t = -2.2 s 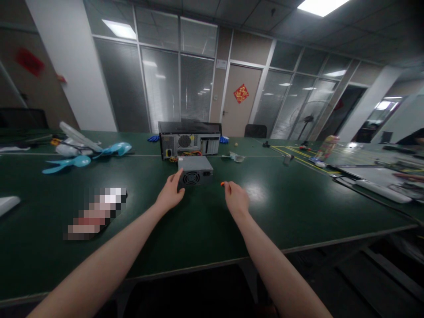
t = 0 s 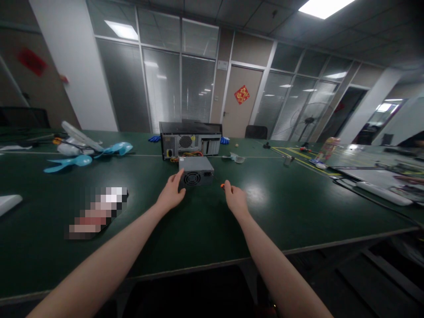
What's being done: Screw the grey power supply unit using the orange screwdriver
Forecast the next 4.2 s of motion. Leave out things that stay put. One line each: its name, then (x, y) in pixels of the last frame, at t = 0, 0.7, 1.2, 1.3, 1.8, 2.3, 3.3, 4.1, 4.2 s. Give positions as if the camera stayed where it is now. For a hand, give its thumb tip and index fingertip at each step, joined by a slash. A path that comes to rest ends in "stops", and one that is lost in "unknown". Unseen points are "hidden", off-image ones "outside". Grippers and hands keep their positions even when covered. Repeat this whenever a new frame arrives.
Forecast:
right hand: (226, 183)/(225, 193) (227, 186)/(227, 190) (228, 185)/(229, 188) (228, 185)/(229, 189) (229, 187)/(230, 190) (228, 186)/(229, 192) (227, 187)/(229, 190) (231, 190)/(232, 187) (231, 190)/(232, 187)

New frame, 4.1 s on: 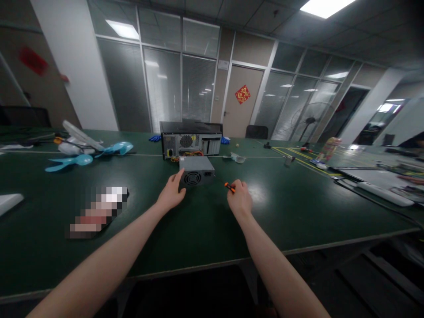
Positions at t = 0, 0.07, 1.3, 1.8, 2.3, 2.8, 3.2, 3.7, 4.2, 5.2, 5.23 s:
right hand: (232, 190)/(233, 187) (232, 190)/(233, 187) (228, 187)/(230, 187) (226, 183)/(223, 192) (225, 187)/(223, 192) (228, 186)/(227, 193) (228, 188)/(230, 185) (228, 186)/(232, 185) (227, 186)/(229, 190) stops

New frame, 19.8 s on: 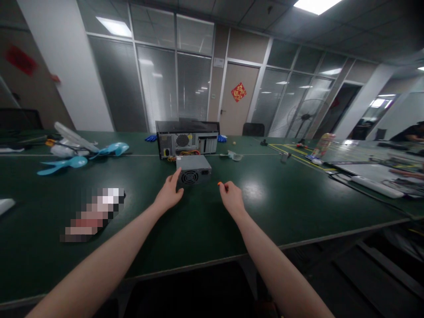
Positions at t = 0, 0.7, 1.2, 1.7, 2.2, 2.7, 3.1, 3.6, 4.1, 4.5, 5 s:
orange and black screwdriver: (220, 184) (218, 186) (219, 186) (219, 193) (217, 191) (209, 195) (208, 196) (208, 193) (208, 194) (209, 194) (209, 190)
left hand: (183, 188)/(179, 170) (183, 188)/(179, 170) (179, 184)/(175, 168) (204, 194)/(204, 193) (218, 186)/(222, 191) (212, 192)/(215, 197) (211, 191)/(214, 197) (211, 190)/(214, 196) (211, 190)/(214, 196) (211, 190)/(215, 196) (210, 189)/(216, 190)
right hand: (222, 185)/(223, 190) (220, 186)/(220, 193) (220, 186)/(220, 191) (214, 187)/(216, 191) (224, 169)/(214, 176) (219, 171)/(209, 176) (223, 173)/(213, 178) (221, 173)/(212, 179) stops

